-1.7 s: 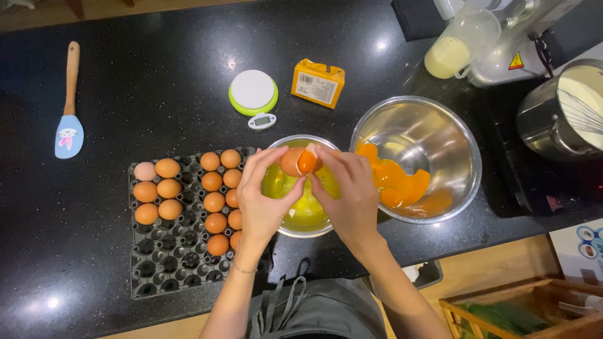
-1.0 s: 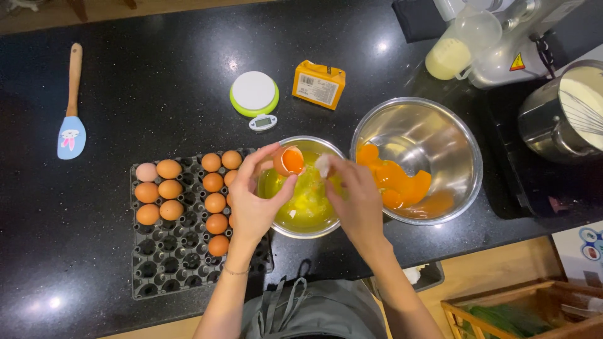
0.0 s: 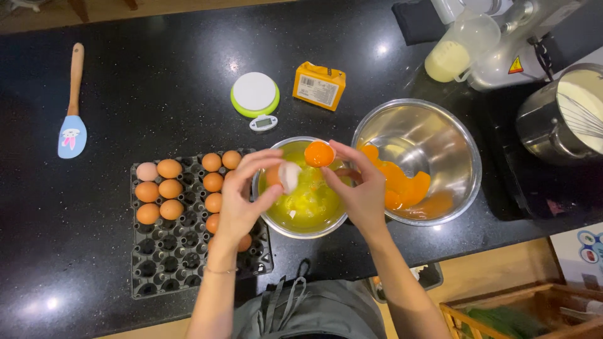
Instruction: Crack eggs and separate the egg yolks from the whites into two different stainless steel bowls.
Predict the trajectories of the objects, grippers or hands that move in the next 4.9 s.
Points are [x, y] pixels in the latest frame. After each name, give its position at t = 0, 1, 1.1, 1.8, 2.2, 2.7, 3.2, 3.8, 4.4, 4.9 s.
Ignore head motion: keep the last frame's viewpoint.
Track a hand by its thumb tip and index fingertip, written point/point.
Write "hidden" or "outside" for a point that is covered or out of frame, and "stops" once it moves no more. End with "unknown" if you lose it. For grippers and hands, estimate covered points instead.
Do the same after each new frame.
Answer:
brown egg: [319, 154] [322, 158] [323, 156] [299, 199] [297, 199] [313, 203] hidden hidden hidden hidden
brown egg: [148, 214] [148, 214] [148, 214] [148, 214] [148, 214] [148, 214] [142, 217] [430, 271] [452, 262] [356, 204]
left hand: [277, 183]/[273, 156] [309, 220]/[311, 198] [310, 219]/[308, 200] [302, 216]/[294, 195] [297, 213]/[285, 187] [254, 229]/[234, 196] [150, 219]/[132, 220] [405, 281]/[411, 247] [323, 204]/[313, 181] [352, 219]/[361, 187]
right hand: [325, 171]/[333, 143] [329, 175]/[332, 147] [331, 174]/[335, 146] [411, 197]/[414, 179] [382, 194]/[396, 174] [320, 211]/[318, 197] [442, 284]/[466, 292] [434, 271]/[414, 245] [436, 263]/[460, 257] [369, 203]/[357, 193]

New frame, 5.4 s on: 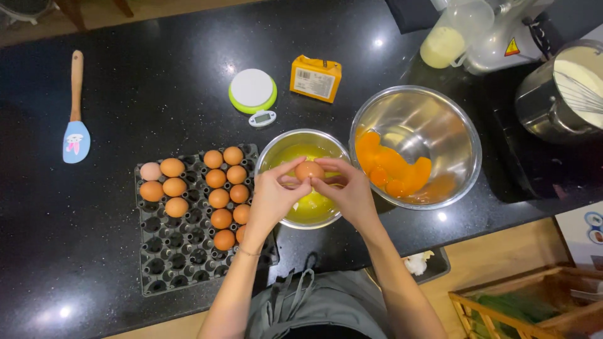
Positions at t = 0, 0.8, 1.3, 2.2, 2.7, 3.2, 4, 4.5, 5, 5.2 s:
brown egg: [309, 172] [316, 165] [326, 165] [337, 158] [334, 164] [311, 162] [320, 162] [334, 154] stops
left hand: [312, 185]/[307, 158] [308, 176]/[303, 151] [298, 171]/[288, 149] [319, 178]/[309, 147] [325, 180]/[313, 150] [311, 179]/[297, 148] [316, 181]/[305, 149] [302, 181]/[285, 151] [308, 182]/[292, 152] [304, 188]/[295, 159]
right hand: [314, 183]/[316, 162] [327, 181]/[329, 154] [327, 182]/[334, 156] [340, 174]/[346, 143] [335, 178]/[336, 145] [336, 188]/[335, 163] [324, 178]/[330, 149] [331, 173]/[340, 143] stops

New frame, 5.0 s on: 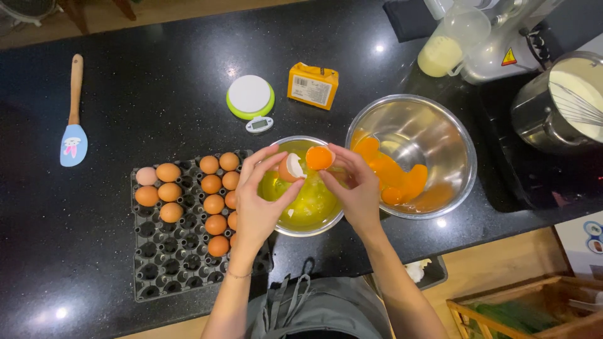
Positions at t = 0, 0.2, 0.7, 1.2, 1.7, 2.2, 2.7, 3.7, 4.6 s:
brown egg: [318, 158] [322, 156] [316, 170] [330, 158] [302, 203] [305, 192] [411, 228] hidden hidden
brown egg: [171, 212] [171, 212] [171, 212] [171, 212] [171, 212] [171, 212] [171, 212] [332, 247] [457, 260]
left hand: [299, 184]/[283, 154] [295, 191]/[286, 162] [310, 215]/[312, 191] [311, 223]/[312, 203] [309, 225]/[304, 200] [309, 205]/[293, 183] [228, 208]/[214, 192] [326, 270]/[341, 240] [290, 198]/[292, 183]
right hand: [321, 174]/[331, 146] [326, 173]/[334, 144] [322, 184]/[323, 155] [332, 177]/[336, 146] [411, 186]/[417, 167] [366, 188]/[376, 169] [413, 236]/[408, 217] [363, 247]/[326, 251] [468, 266]/[458, 246]

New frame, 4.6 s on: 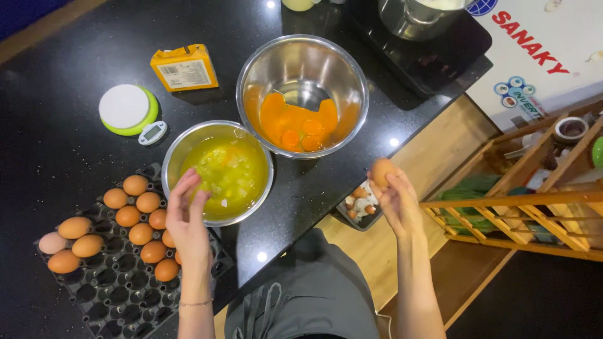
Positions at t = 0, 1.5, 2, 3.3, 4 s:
brown egg: [383, 172] [200, 165] [206, 164] [209, 157] [208, 149]
left hand: [204, 192]/[200, 177] [198, 178]/[188, 154] [205, 172]/[194, 153] [198, 166]/[193, 149] [187, 160]/[176, 143]
right hand: [394, 172]/[383, 159] [207, 178]/[204, 156] [209, 172]/[211, 153] [223, 161]/[216, 145] [223, 155]/[218, 135]

